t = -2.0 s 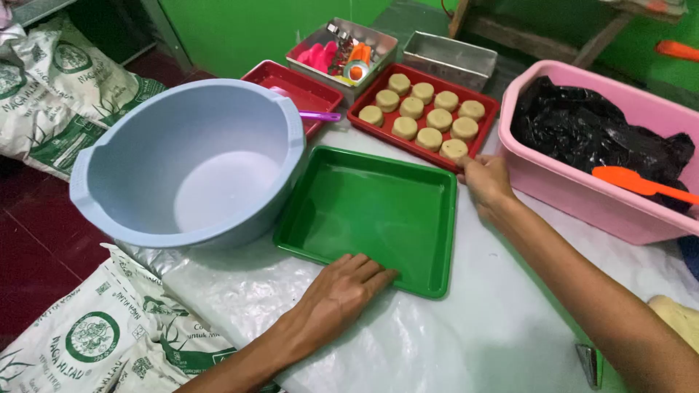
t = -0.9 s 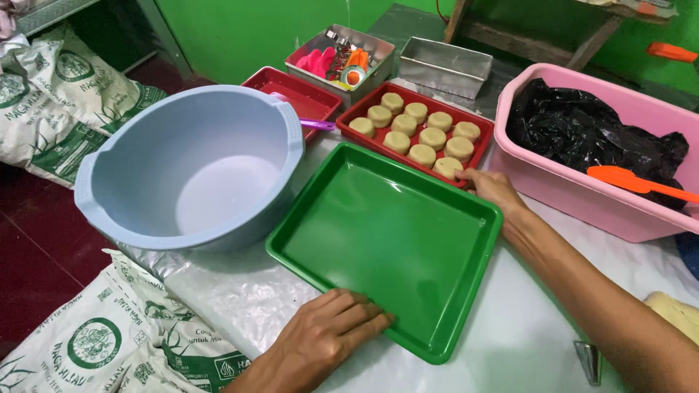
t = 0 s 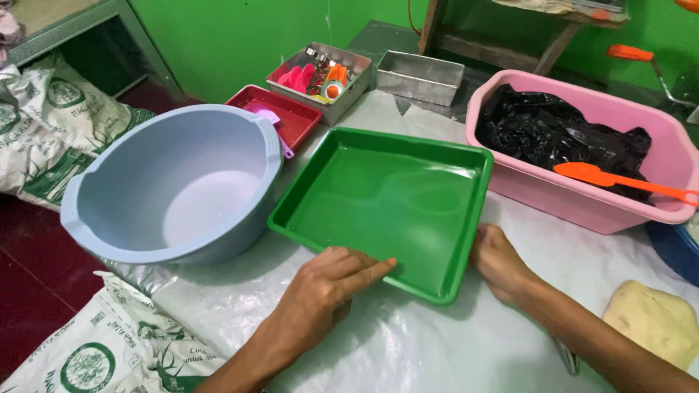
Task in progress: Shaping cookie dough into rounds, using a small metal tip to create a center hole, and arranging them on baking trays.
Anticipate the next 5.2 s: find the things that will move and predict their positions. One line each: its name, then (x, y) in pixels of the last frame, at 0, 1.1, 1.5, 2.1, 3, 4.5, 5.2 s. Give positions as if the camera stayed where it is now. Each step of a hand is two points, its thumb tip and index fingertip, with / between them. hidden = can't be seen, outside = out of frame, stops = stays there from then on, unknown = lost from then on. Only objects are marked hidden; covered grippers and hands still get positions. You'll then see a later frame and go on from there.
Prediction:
green plastic tray: (384, 212) (389, 153) (409, 149) (401, 129) stops
red tray of dough rounds: hidden (430, 299) (434, 301) (429, 304) (457, 281) (404, 237) (402, 238)
round dough piece: (436, 120) (436, 120) (436, 120) (436, 120) (436, 120) (469, 230) (474, 232)
left hand: (351, 287)/(392, 261) (380, 195)/(408, 180) (400, 181)/(428, 169) (386, 155)/(393, 148) (412, 211)/(403, 187) (347, 189)/(349, 151) (352, 189)/(347, 155)
right hand: (460, 232)/(448, 232) (513, 381)/(516, 331) (515, 380)/(523, 334) (515, 385)/(522, 377) (543, 367)/(534, 370) (487, 245)/(460, 209) (489, 242)/(481, 221)

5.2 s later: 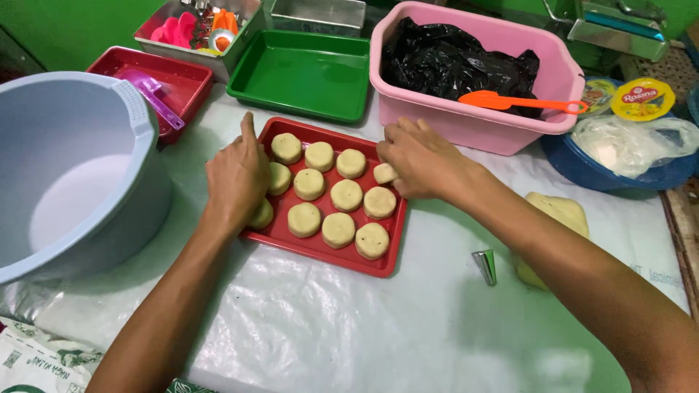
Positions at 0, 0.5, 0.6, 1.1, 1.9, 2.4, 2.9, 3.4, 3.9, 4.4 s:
round dough piece: (386, 172) (477, 209) (490, 213) (469, 230) (462, 230) stops
small metal piping tip: (485, 265) (485, 265) (485, 265) (488, 263) (492, 217) (480, 214) (470, 220) stops
left hand: (258, 150)/(244, 113) (386, 183)/(370, 143) (439, 206)/(420, 160) (470, 223)/(463, 191) (457, 239)/(457, 206) (465, 248)/(457, 189) (463, 248)/(454, 188) (464, 250)/(455, 192) stops
right hand: (400, 181)/(391, 161) (483, 213)/(468, 187) (499, 218)/(484, 187) (490, 267)/(491, 236) (492, 231)/(496, 209) (481, 230)/(479, 198) (473, 236)/(469, 202) (476, 236)/(468, 205) (475, 232)/(467, 208) (473, 235)/(463, 211)

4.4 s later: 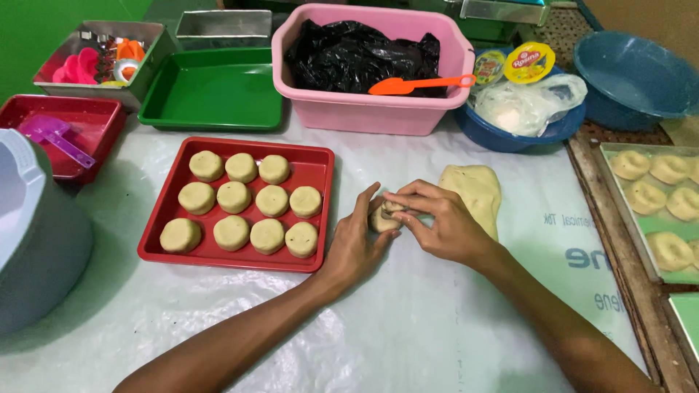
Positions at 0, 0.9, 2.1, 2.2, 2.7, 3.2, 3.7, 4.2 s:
small metal piping tip: (392, 207) (389, 207) (385, 209) (385, 210) (407, 191) (421, 255) stops
left hand: (395, 233)/(376, 182) (397, 232)/(378, 182) (395, 230)/(375, 179) (396, 231)/(375, 180) (393, 232)/(376, 181) (395, 240)/(403, 190) (381, 240)/(400, 194) (392, 239)/(398, 200)
right hand: (398, 217)/(384, 196) (395, 218)/(381, 197) (399, 220)/(378, 203) (398, 221)/(378, 205) (410, 205)/(405, 178) (418, 257)/(420, 247) stops

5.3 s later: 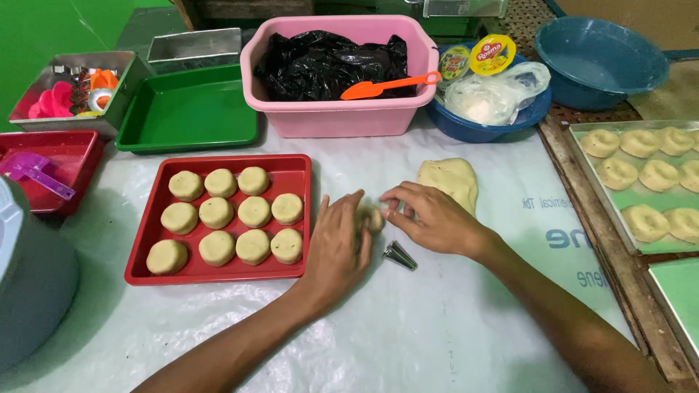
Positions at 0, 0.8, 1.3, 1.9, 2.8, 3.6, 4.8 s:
round dough piece: (369, 218) (388, 214) outside outside outside hidden hidden
left hand: (367, 227)/(361, 193) (383, 234)/(366, 186) (555, 280)/(575, 253) outside outside (474, 323)/(476, 300) (348, 262)/(340, 248)
right hand: (387, 217)/(385, 201) (380, 214)/(383, 200) (693, 200)/(664, 184) outside outside (648, 261)/(636, 252) (255, 192)/(226, 174)

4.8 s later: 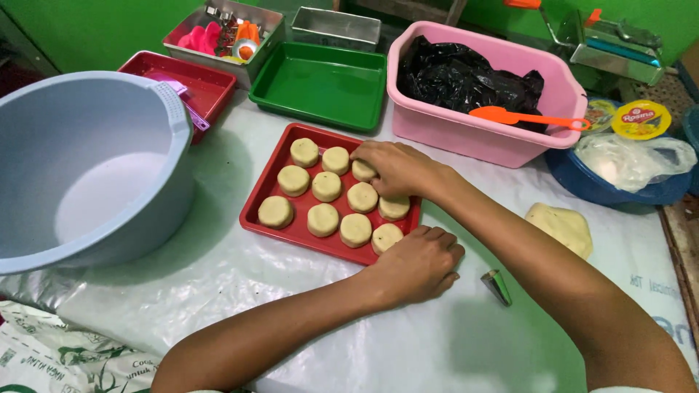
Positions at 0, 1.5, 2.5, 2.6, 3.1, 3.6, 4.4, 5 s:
round dough piece: (365, 168) (477, 245) (464, 242) stops
small metal piping tip: (496, 286) (496, 286) (481, 249) (481, 232) (472, 228) (473, 230) (472, 231) (469, 235)
left hand: (454, 278)/(448, 262) (475, 260)/(474, 232) (465, 262)/(477, 202) (465, 262)/(477, 201) (464, 262)/(474, 200) (465, 263)/(473, 199) (462, 261)/(467, 196) (463, 262)/(466, 197)
right hand: (376, 182)/(354, 158) (483, 238)/(477, 223) (503, 266)/(497, 257) (503, 248)/(499, 236) (491, 243)/(491, 232) (487, 242)/(487, 222) (491, 244)/(479, 214) (489, 246)/(476, 225)

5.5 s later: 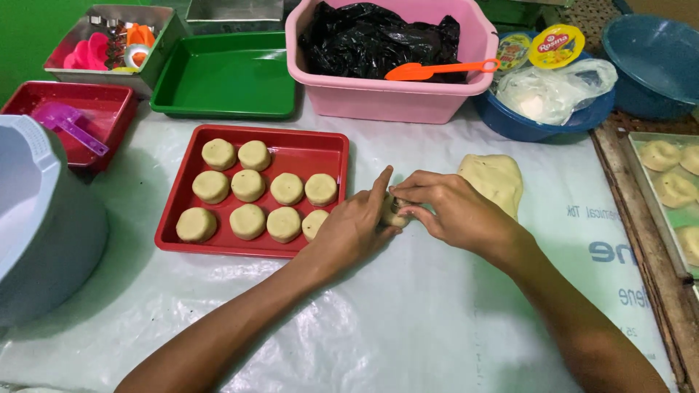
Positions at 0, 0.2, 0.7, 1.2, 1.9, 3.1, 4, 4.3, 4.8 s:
small metal piping tip: (400, 204) (399, 204) (398, 205) (398, 204) (402, 202) (437, 244) (435, 257) stops
right hand: (410, 214)/(394, 196) (407, 213)/(394, 197) (407, 215)/(392, 197) (410, 216)/(394, 198) (397, 210)/(413, 200) (430, 240)/(425, 223) (401, 236)/(400, 226) (404, 237)/(401, 227) (403, 210)/(404, 190)

